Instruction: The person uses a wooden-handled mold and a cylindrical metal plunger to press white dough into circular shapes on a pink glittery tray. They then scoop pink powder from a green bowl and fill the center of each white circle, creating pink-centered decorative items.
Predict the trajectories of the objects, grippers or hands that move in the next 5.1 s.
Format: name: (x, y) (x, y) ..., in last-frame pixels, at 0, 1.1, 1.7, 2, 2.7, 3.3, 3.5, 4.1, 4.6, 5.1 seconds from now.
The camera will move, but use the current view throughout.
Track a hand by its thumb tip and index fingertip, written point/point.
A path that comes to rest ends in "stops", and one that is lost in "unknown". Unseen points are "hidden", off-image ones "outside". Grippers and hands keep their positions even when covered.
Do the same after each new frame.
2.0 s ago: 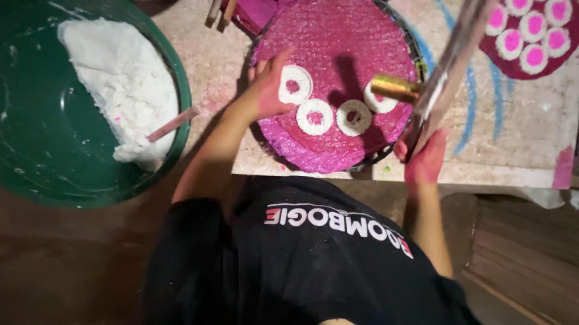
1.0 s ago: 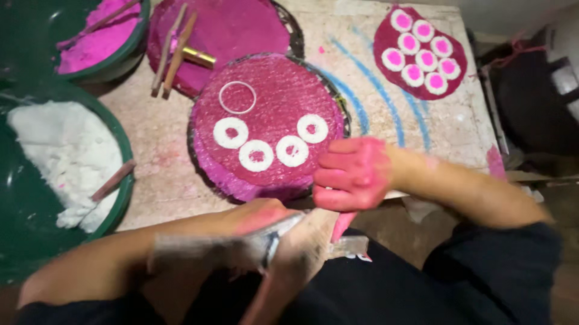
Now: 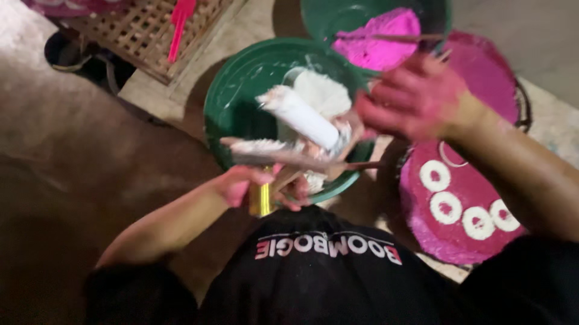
wooden press mold with brass nozzle: (271, 161) (265, 146) (226, 92) (246, 96) (263, 123) (258, 120) (196, 96) (289, 152) (317, 189) (488, 162)
wooden-handled plunger: (330, 140) (290, 120) (231, 37) (243, 34) (294, 94) (281, 82) (213, 55) (378, 116) (345, 208) (528, 186)
dough-covered wooden spatula: (357, 166) (324, 151) (274, 121) (287, 93) (323, 121) (324, 131) (309, 128) (324, 138) (335, 145) (335, 145)
left hand: (260, 177)/(288, 171) (278, 153)/(280, 119) (239, 82)/(207, 55) (257, 90)/(243, 61) (282, 137)/(278, 98) (270, 124)/(259, 81) (222, 104)/(210, 83) (305, 182)/(322, 148) (332, 208)/(353, 188) (440, 172)/(465, 149)
right hand: (366, 112)/(368, 97) (303, 147)/(299, 136) (298, 145)/(285, 118) (305, 122)/(297, 101) (310, 136)/(299, 122) (304, 135)/(297, 121) (344, 141)/(331, 128) (407, 97)/(380, 62) (356, 207)/(354, 181) (494, 248)/(479, 214)

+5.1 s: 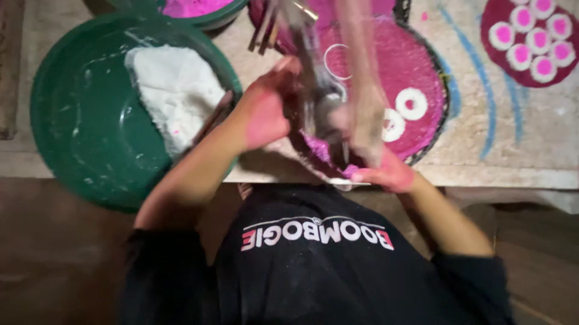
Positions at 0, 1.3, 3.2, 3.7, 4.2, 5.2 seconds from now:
wooden press mold with brass nozzle: (321, 95) (403, 90) (310, 116) (415, 89) (461, 108) (366, 84)
wooden-handled plunger: (364, 104) (439, 104) (326, 102) (449, 86) (497, 116) (385, 69)
thin white guide ring: (338, 61) (322, 101) hidden (318, 106) (359, 80) (378, 76)
left hand: (289, 122)/(300, 88) (317, 127)/(325, 102) unknown
right hand: (353, 182)/(337, 149) (408, 150)/(400, 121) (347, 109)/(358, 132) (472, 111)/(423, 116) (506, 149)/(455, 137) (405, 78)/(407, 104)

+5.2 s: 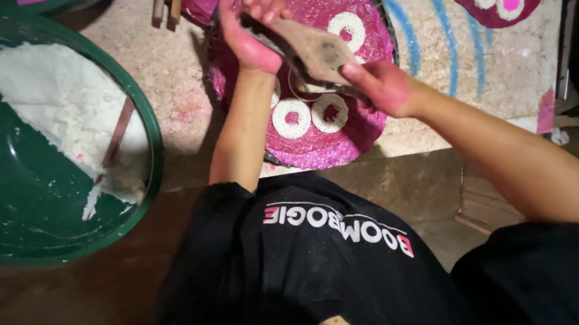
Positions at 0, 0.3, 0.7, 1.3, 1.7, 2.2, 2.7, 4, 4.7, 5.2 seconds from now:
wooden press mold with brass nozzle: (303, 77) (313, 78) (303, 68) (376, 43) (420, 76) (445, 97) (281, 178) outside outside outside
wooden-handled plunger: (324, 56) (330, 59) (321, 50) (408, 30) (446, 80) (472, 103) (351, 204) outside outside outside
thin white guide ring: (308, 83) (308, 83) (308, 83) (308, 83) (309, 78) (298, 22) (277, 34) stops
dough-covered wooden spatula: (112, 152) (112, 152) (112, 152) (112, 152) (112, 152) (112, 152) (112, 152) (60, 109) (25, 90) (123, 163)
left hand: outside/(248, 8) outside/(258, 17) outside/(252, 11) (308, 24)/(315, 1) (302, 104)/(307, 33) (304, 50)/outside (356, 210)/(367, 188) outside outside outside
right hand: (349, 69)/(355, 95) (349, 69)/(363, 88) (341, 65)/(343, 68) (426, 52)/(413, 78) (452, 113)/(400, 110) (467, 140)/(419, 136) (368, 221)/(397, 163) (54, 137)/(21, 125) (16, 109)/outside (111, 165)/(74, 172)

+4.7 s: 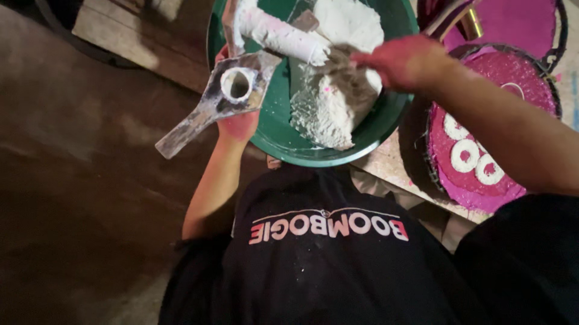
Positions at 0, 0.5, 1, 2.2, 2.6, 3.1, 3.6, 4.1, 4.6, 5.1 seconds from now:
wooden press mold with brass nozzle: (235, 87) (234, 81) (298, 114) (282, 94) (252, 77) (261, 51) (226, 48) (302, 129) (325, 145) outside
wooden-handled plunger: (253, 23) (252, 24) (327, 64) (320, 36) outside outside outside (432, 135) (370, 187) outside
dough-covered wooden spatula: (353, 60) (359, 136) (358, 93) (349, 84) (281, 22) (317, 47) (344, 100) (349, 114) (353, 127) (353, 127)
left hand: (266, 77)/(240, 47) (262, 71)/(241, 47) (304, 105)/(296, 65) (300, 108)/(296, 60) (268, 71)/(246, 37) (275, 55)/(259, 20) (253, 70)/(255, 59) (304, 113)/(322, 113) (360, 144)/(370, 124) (544, 117)/(578, 69)
right hand: (375, 73)/(346, 59) (389, 136)/(353, 126) (383, 103)/(375, 93) (335, 114)/(329, 97) (368, 82)/(345, 47) (339, 90)/(332, 67) (351, 125)/(347, 91) (417, 148)/(435, 85) (384, 207)/(416, 145) (558, 223)/(576, 186)

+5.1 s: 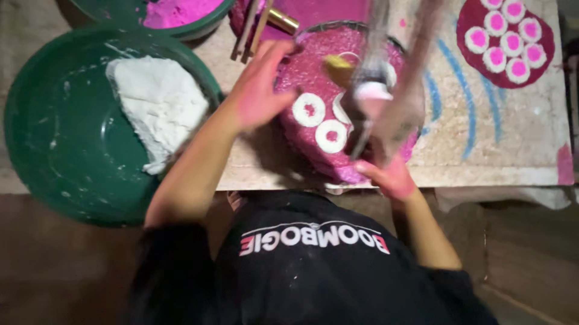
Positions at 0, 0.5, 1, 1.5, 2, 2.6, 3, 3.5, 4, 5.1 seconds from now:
wooden press mold with brass nozzle: (364, 81) (466, 98) (428, 85) (409, 88) (377, 90) (352, 105) (332, 102) (337, 98) (326, 104) (440, 120)
wooden-handled plunger: (403, 104) (497, 116) (462, 98) (444, 102) (410, 104) (381, 80) (348, 83) (354, 80) (344, 90) (473, 128)
thin white guide ring: (323, 81) (323, 81) (323, 81) (323, 81) (326, 109) (327, 111) (327, 111) (327, 111) (327, 111) (343, 133)
round pink glittery tray: (348, 101) (331, 98) (341, 101) (351, 103) stops
left hand: (292, 92)/(284, 45) (261, 83)/(267, 75) (302, 138)/(281, 119) (328, 134)/(299, 87) (333, 104)/(302, 63) (299, 58)/(315, 43) (262, 53)/(285, 56) (270, 54)/(291, 51) (265, 58)/(293, 56) (348, 158)/(332, 114)
right hand: (356, 171)/(358, 132) (442, 155)/(446, 131) (420, 143)/(424, 112) (407, 146)/(405, 121) (407, 146)/(382, 133) (409, 91)/(391, 112) (374, 90)/(376, 122) (375, 88)/(381, 108) (370, 99)/(374, 120) (486, 153)/(442, 143)

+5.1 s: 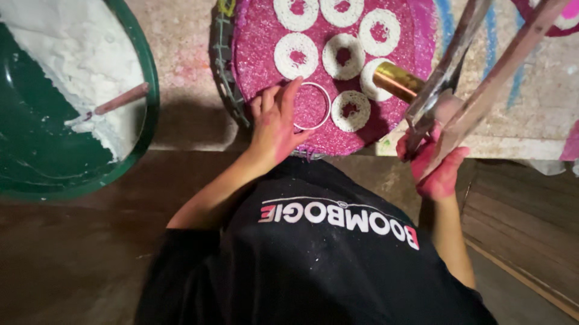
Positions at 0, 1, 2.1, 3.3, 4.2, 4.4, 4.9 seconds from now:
wooden press mold with brass nozzle: (430, 101) (284, 96) (369, 75) (400, 93) (155, 283) outside outside
wooden-handled plunger: (466, 117) (307, 77) (400, 60) (431, 90) outside (89, 283) outside
thin white guide ring: (308, 106) (288, 99) (288, 99) (263, 86) (248, 82) stops
left hand: (314, 134)/(297, 78) (200, 29)/(219, 45) (296, 58)/(293, 35) (278, 111)/(257, 14) (145, 293)/(161, 251) outside outside
right hand: (473, 153)/(425, 128) (332, 89)/(340, 104) (430, 81)/(405, 103) (436, 134)/(398, 133) outside/(218, 277) (107, 282)/(120, 229) outside

